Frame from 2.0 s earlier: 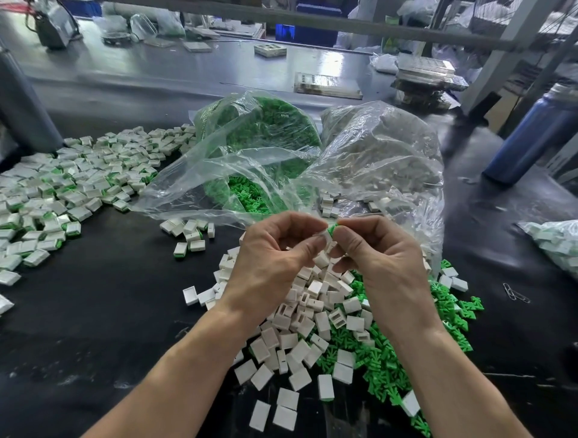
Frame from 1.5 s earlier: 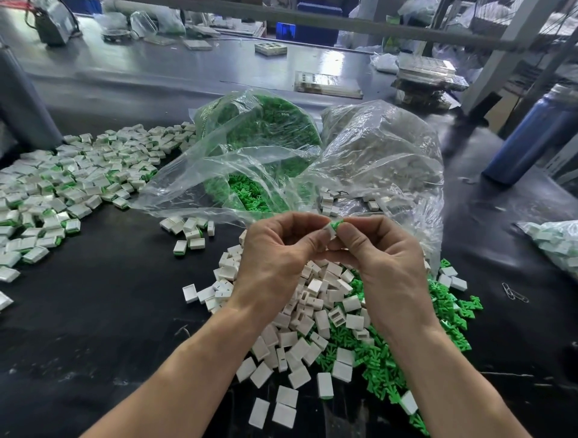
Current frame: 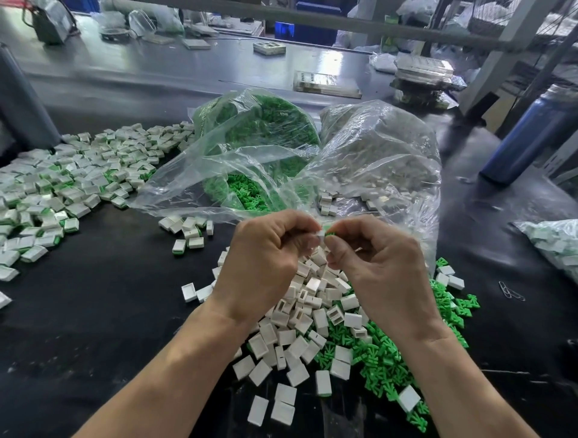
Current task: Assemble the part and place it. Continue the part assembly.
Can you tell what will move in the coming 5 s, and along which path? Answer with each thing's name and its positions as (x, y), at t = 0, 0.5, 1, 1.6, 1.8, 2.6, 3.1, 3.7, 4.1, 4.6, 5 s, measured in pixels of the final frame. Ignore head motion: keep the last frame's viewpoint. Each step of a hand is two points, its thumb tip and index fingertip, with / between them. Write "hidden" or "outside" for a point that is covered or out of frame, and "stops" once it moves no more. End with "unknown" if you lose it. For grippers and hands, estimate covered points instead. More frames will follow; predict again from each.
white plastic housing: (321, 236) (321, 236) (319, 237) (353, 240) (353, 244) (355, 242) (355, 241) (351, 242) (316, 221) (207, 226) hidden
green plastic clip: (328, 233) (328, 234) (326, 236) (362, 239) (361, 243) (362, 242) (360, 239) (357, 239) (322, 219) hidden hidden
left hand: (314, 240)/(322, 232) (313, 242)/(322, 235) (309, 245)/(321, 241) (349, 246)/(351, 240) (356, 252)/(352, 245) (358, 252)/(357, 242) (357, 248)/(357, 242) (355, 247)/(355, 241) (318, 232)/(317, 225) (209, 223)/(206, 224) (235, 212)/(229, 225)
right hand: (326, 244)/(327, 237) (329, 244)/(328, 237) (326, 244)/(325, 235) (367, 208)/(328, 256) (364, 217)/(331, 247) (365, 215)/(329, 243) (370, 216)/(326, 219) (366, 214)/(323, 220) (366, 211)/(340, 254) (365, 235)/(364, 262) (364, 250)/(368, 257)

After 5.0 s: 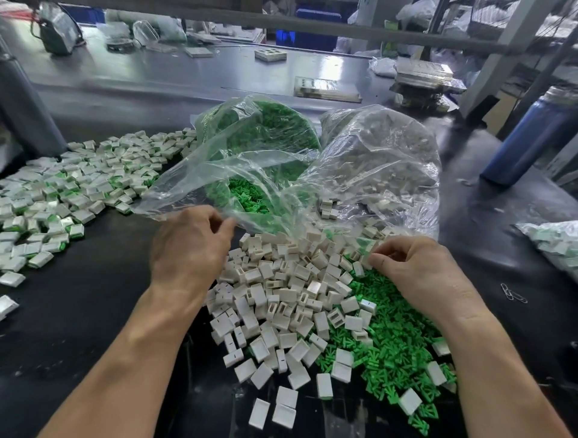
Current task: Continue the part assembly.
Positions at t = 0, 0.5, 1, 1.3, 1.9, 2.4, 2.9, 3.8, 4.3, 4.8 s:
white plastic housing: hidden hidden (289, 238) (288, 232) (296, 219) (307, 227) (316, 236) (318, 240) (315, 243) (314, 247)
green plastic clip: hidden hidden hidden hidden (350, 251) (336, 230) (332, 228) (325, 234) (323, 239) (320, 244)
left hand: (236, 216)/(231, 229) (305, 258)/(308, 239) (292, 236)/(296, 227) (288, 231)/(291, 223) (297, 224)/(291, 212) (311, 231)/(309, 224) (316, 242)/(327, 227) (325, 248)/(325, 240) (317, 250)/(324, 242) (312, 250)/(321, 239)
right hand: (364, 252)/(368, 260) (355, 272)/(351, 254) (338, 261)/(333, 246) (346, 267)/(349, 264) (352, 248)/(351, 249) (342, 241)/(338, 227) (339, 232)/(336, 225) (333, 240)/(330, 234) (329, 245)/(325, 242) (325, 251)/(321, 249)

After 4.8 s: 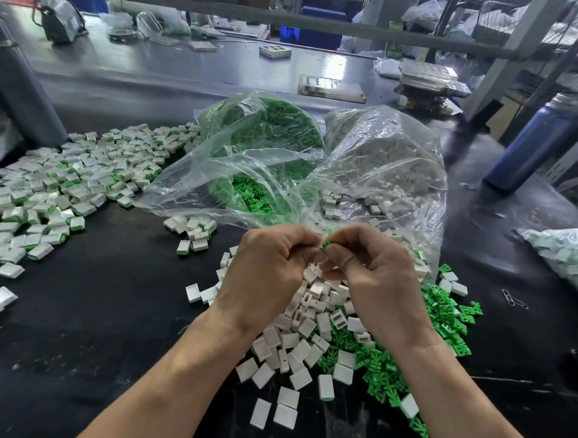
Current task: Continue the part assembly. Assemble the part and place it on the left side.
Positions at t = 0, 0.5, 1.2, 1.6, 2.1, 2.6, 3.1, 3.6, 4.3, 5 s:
white plastic housing: (320, 247) (321, 235) (353, 251) (354, 249) (355, 249) (353, 248) (304, 227) (211, 225) hidden hidden
green plastic clip: (325, 245) (329, 233) (360, 249) (361, 247) (360, 246) (333, 236) (309, 226) hidden hidden hidden
left hand: (317, 251)/(326, 240) (320, 242)/(327, 235) (356, 259)/(357, 249) (356, 259)/(358, 247) (357, 259)/(358, 249) (353, 257)/(355, 248) (307, 237)/(310, 226) (211, 220)/(209, 217) (299, 243)/(296, 239) (302, 244)/(305, 232)
right hand: (330, 252)/(327, 249) (347, 229)/(333, 226) (371, 223)/(331, 262) (370, 222)/(328, 252) (373, 223)/(326, 258) (369, 223)/(320, 250) (368, 220)/(350, 255) (368, 246)/(374, 267) (358, 273)/(368, 277) (362, 277)/(361, 273)

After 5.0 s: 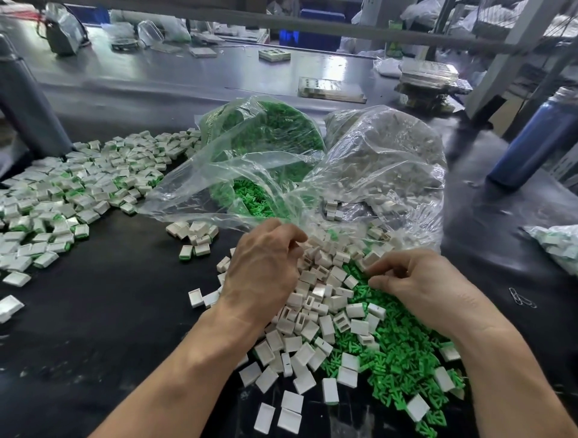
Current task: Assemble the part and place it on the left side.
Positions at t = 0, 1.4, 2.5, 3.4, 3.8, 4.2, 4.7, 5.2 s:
white plastic housing: hidden (311, 225) (328, 244) (324, 244) (326, 243) (326, 250) (320, 233) (328, 243)
green plastic clip: hidden (358, 250) (345, 230) (334, 239) (334, 239) (335, 246) (332, 234) (333, 242)
left hand: (303, 246)/(306, 235) (303, 231)/(308, 218) (329, 250)/(326, 236) (330, 252)/(328, 239) (329, 251)/(329, 239) (317, 256)/(332, 245) (326, 238)/(324, 229) (320, 246)/(333, 242)
right hand: (365, 278)/(363, 274) (363, 238)/(362, 243) (350, 237)/(350, 226) (338, 250)/(336, 239) (339, 247)/(334, 240) (340, 254)/(333, 247) (336, 243)/(332, 235) (340, 247)/(331, 240)

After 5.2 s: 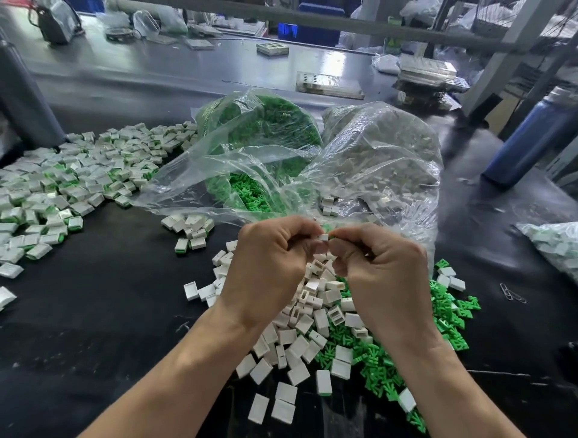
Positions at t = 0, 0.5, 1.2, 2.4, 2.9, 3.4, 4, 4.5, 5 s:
white plastic housing: (323, 238) (321, 235) (355, 246) (352, 243) (353, 242) (298, 220) (210, 218) (219, 224) (228, 230)
green plastic clip: (329, 237) (329, 234) (363, 243) (358, 241) (330, 229) (304, 218) hidden hidden hidden
left hand: (316, 240)/(329, 236) (321, 240)/(325, 236) (361, 256)/(357, 244) (355, 252)/(358, 245) (355, 250)/(357, 245) (303, 229)/(303, 220) (215, 218)/(214, 211) (238, 220)/(225, 222) (324, 272)/(315, 253)
right hand: (336, 242)/(327, 234) (333, 241)/(327, 231) (367, 220)/(331, 246) (365, 224)/(325, 229) (363, 226)/(324, 228) (358, 223)/(349, 249) (354, 245)/(357, 249) (339, 253)/(344, 229) (349, 247)/(348, 242)

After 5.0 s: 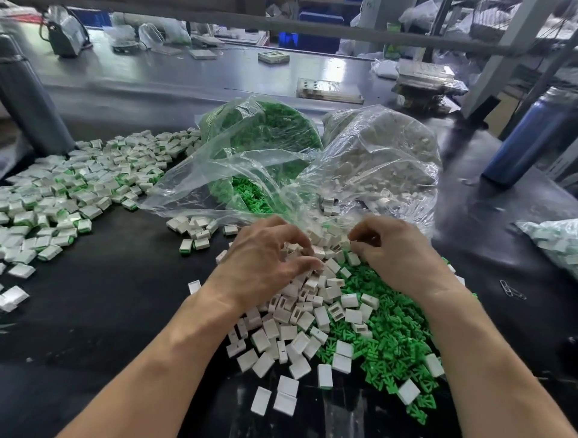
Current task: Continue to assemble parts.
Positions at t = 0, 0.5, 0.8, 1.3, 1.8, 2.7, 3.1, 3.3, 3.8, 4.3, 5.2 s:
white plastic housing: hidden hidden (307, 262) (302, 232) (310, 226) (315, 233) (318, 233) (317, 233) (317, 228) (317, 237) (323, 228)
green plastic clip: hidden hidden hidden (345, 231) (331, 225) (325, 232) (324, 232) (323, 232) (325, 228) (322, 233) (332, 227)
left hand: (323, 268)/(315, 251) (312, 267)/(311, 254) (307, 265)/(307, 256) (304, 234)/(299, 229) (309, 237)/(316, 221) (320, 241)/(323, 227) (318, 240)/(322, 227) (318, 239)/(322, 228) (318, 236)/(320, 220) (315, 239)/(323, 233) (323, 235)/(325, 231)
right hand: (349, 245)/(348, 240) (345, 268)/(340, 257) (341, 262)/(339, 261) (344, 236)/(343, 231) (337, 236)/(334, 226) (330, 241)/(328, 230) (329, 241)/(327, 233) (327, 239)/(326, 230) (328, 238)/(327, 232) (327, 238)/(327, 235) (351, 213)/(332, 232)

